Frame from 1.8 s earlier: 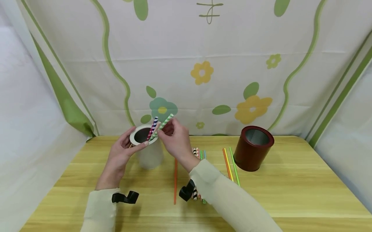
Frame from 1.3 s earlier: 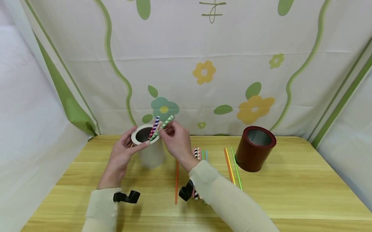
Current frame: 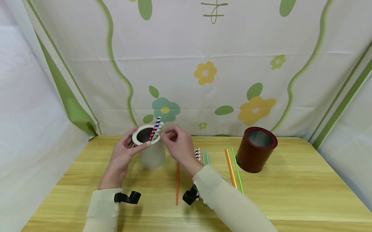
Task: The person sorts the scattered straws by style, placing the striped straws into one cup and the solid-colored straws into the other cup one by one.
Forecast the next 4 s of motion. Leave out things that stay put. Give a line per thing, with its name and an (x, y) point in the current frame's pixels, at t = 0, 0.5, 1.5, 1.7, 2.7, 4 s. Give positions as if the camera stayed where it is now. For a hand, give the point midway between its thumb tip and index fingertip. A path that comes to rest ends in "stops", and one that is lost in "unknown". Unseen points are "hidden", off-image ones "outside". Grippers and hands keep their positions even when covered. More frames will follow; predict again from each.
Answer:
green polka-dot straw: (204, 157) (204, 157) (205, 178) (205, 177) (205, 178) (201, 158)
right hand: (162, 135) (191, 147) (203, 162) (203, 163) (203, 162) (207, 139)

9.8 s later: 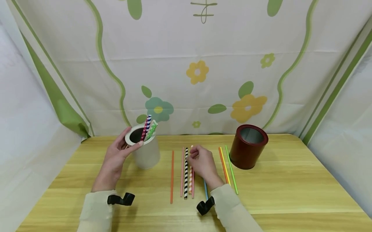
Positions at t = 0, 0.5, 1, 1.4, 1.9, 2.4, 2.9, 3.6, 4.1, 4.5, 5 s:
orange and white striped straw: (191, 170) (191, 171) (190, 170) (189, 170) (187, 170) (187, 170) (188, 165) (186, 158) (188, 147) (187, 140) (177, 122)
right hand: (189, 157) (191, 159) (189, 159) (188, 159) (185, 160) (186, 158) (188, 153) (191, 146) (194, 138) (193, 133) (182, 117)

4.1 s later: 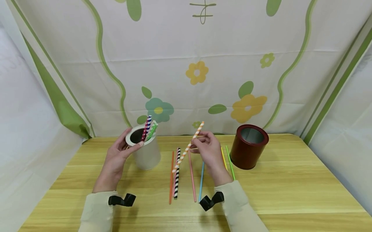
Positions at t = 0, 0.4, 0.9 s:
orange and white striped straw: (188, 147) (187, 140) (177, 122)
right hand: (194, 138) (193, 133) (181, 117)

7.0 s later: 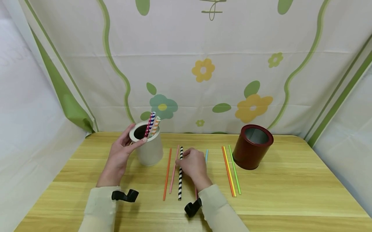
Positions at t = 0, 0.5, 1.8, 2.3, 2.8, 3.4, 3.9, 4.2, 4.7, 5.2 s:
black and white striped straw: (180, 173) (180, 169) (182, 140) (182, 120) (168, 115) (159, 122) (157, 124) (154, 127) stops
right hand: (179, 161) (179, 156) (190, 130) (191, 113) (174, 109) (160, 121) (156, 127) (155, 128) (158, 129) (195, 129)

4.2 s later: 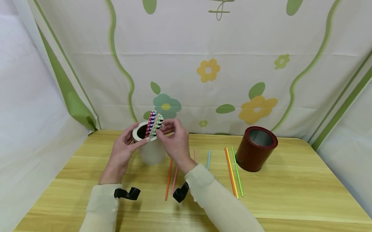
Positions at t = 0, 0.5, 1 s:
right hand: (159, 127) (161, 129) (200, 129)

